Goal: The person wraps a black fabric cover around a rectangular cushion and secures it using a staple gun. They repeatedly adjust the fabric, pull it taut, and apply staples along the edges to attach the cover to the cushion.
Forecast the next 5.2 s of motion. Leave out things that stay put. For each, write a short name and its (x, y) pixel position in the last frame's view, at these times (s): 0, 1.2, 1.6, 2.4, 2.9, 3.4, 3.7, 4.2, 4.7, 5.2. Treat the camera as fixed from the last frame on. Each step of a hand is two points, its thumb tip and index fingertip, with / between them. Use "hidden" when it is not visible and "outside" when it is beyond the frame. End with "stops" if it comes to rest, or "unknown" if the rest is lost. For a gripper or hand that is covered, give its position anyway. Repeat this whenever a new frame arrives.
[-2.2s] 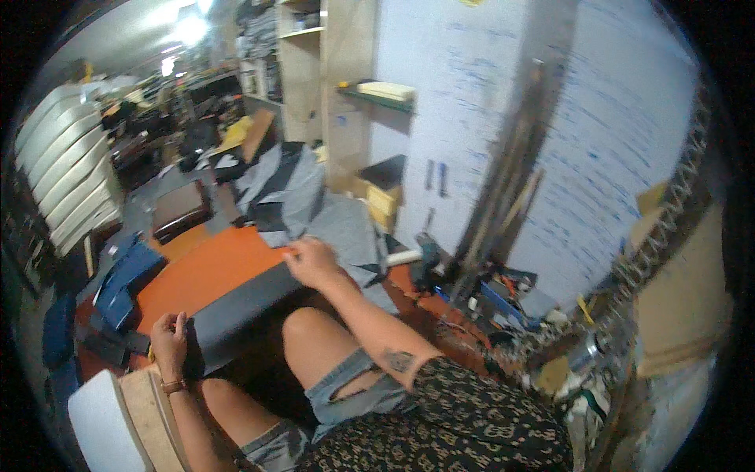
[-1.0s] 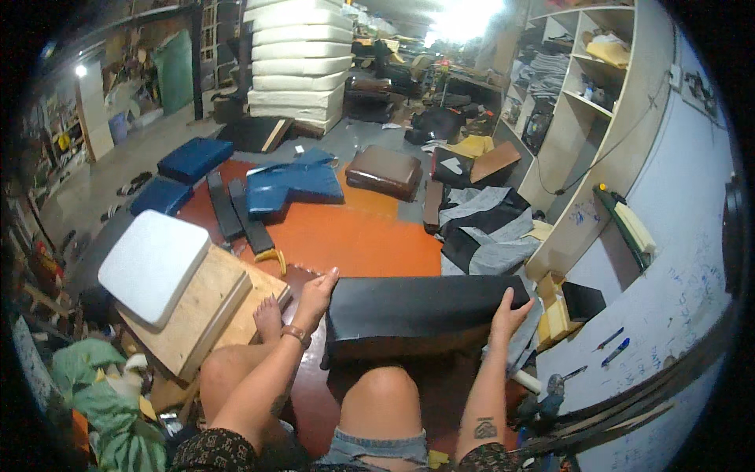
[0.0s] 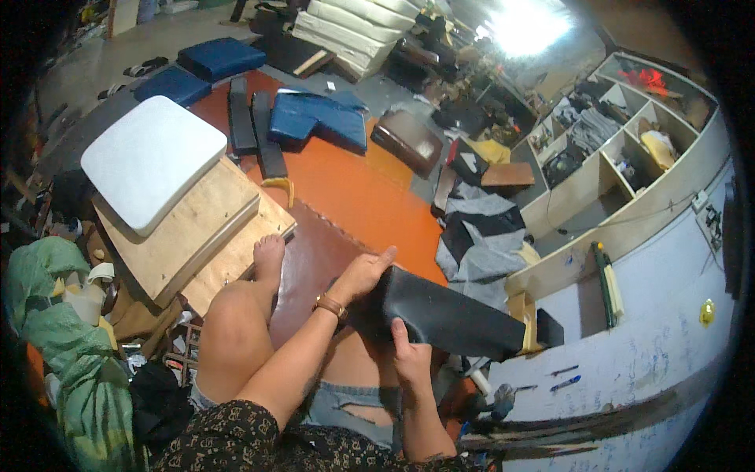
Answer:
black fabric-covered rectangular cushion: (439, 316) (457, 311) (446, 309) (449, 302) (447, 299) (443, 298) (444, 297) (454, 308) (470, 304) (451, 295)
left hand: (393, 252)/(395, 268) (416, 268)/(414, 271) (394, 251)/(400, 261) (394, 250)/(400, 262) (388, 242)/(402, 262) (372, 238)/(386, 250) (354, 232)/(374, 243) (365, 241)/(385, 250) (434, 275)/(438, 264) (388, 240)/(394, 258)
right hand: (396, 317)/(391, 319) (422, 320)/(414, 320) (415, 311)/(414, 301) (399, 308)/(401, 300) (407, 314)/(397, 309) (401, 313)/(393, 311) (421, 308)/(410, 297) (542, 317)/(525, 300) (461, 321)/(445, 304) (391, 303)/(392, 295)

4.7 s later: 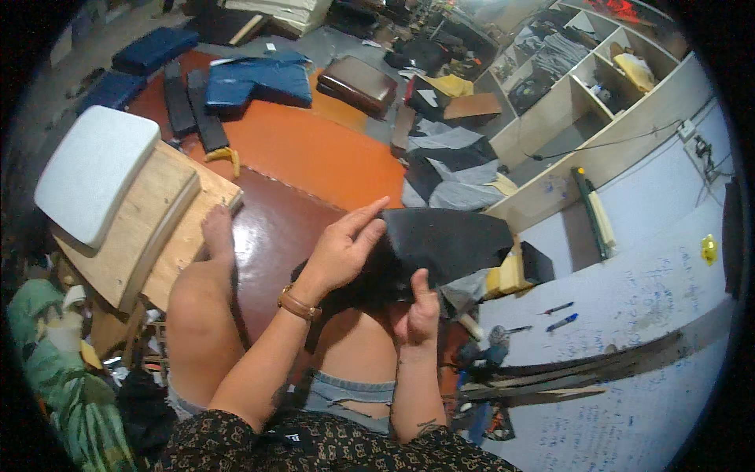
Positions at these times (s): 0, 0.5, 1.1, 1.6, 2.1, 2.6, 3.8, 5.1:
black fabric-covered rectangular cushion: (431, 250) (407, 241) (407, 252) (413, 249) (413, 240) (401, 219) (384, 216) (394, 221)
black and yellow staple gun: hidden hidden hidden hidden hidden hidden (393, 392) (396, 303)
left hand: (377, 220)/(384, 207) (323, 190)/(337, 208) (323, 181)/(344, 212) (322, 183)/(346, 210) (336, 216)/(325, 193) (331, 215)/(324, 176) (322, 199)/(321, 155) (340, 209)/(335, 173)
right hand: (423, 271)/(403, 253) (333, 262)/(339, 251) (342, 265)/(346, 254) (350, 272)/(349, 257) (340, 264)/(330, 259) (344, 237)/(341, 243) (378, 393)/(382, 394) (383, 315)/(394, 302)

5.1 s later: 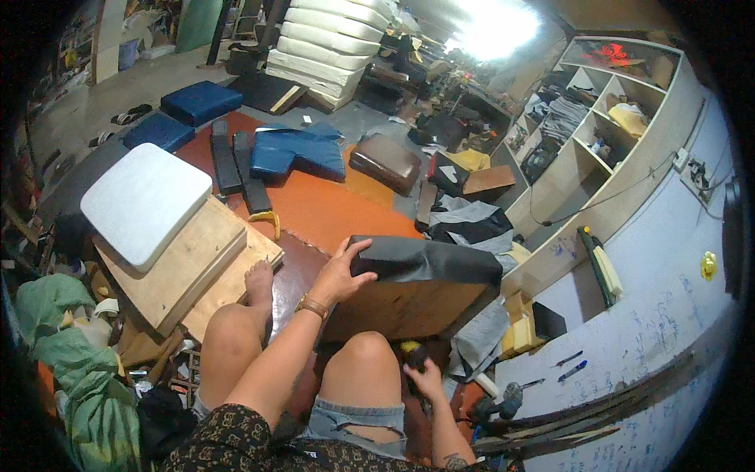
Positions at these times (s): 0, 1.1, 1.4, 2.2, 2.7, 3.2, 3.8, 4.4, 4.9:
black fabric-covered rectangular cushion: (415, 283) (430, 298) (432, 299) (424, 307) (426, 306) (430, 306) (431, 307) (420, 305) (417, 309)
left hand: (371, 272)/(368, 243) (390, 301)/(399, 246) (363, 302)/(384, 248) (366, 305)/(397, 265) (364, 299)/(397, 264) (361, 295)/(397, 264) (364, 296)/(397, 265) stops
right hand: (403, 368)/(414, 358) (507, 298)/(514, 308) (509, 300)/(504, 309) (487, 296)/(496, 300) (487, 294)/(496, 299) (469, 292)/(466, 280) stops

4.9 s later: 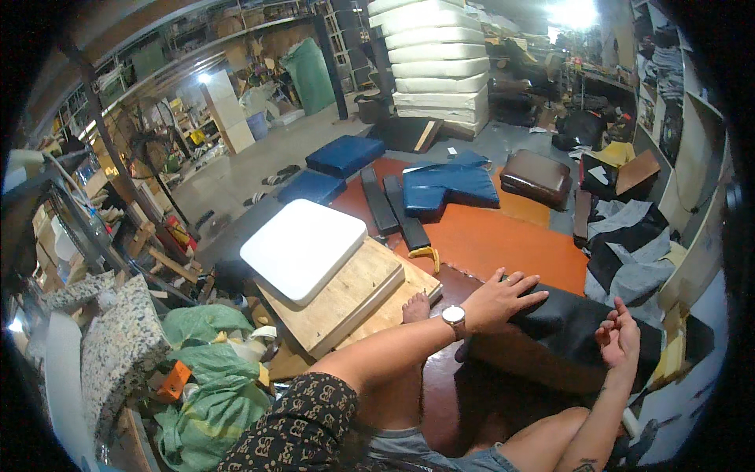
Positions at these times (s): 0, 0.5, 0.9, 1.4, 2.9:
black fabric-covered rectangular cushion: (560, 336) (569, 337) (572, 338) (557, 329) (575, 363)
left hand: (511, 323)/(546, 292) (505, 323)/(535, 288) (511, 320)/(536, 285) (460, 144)/(492, 134) (513, 365)/(532, 320)
right hand: (617, 315)/(616, 299) (595, 297)/(589, 298) (592, 291)/(587, 292) (602, 293)/(599, 294) (586, 389)/(579, 390)

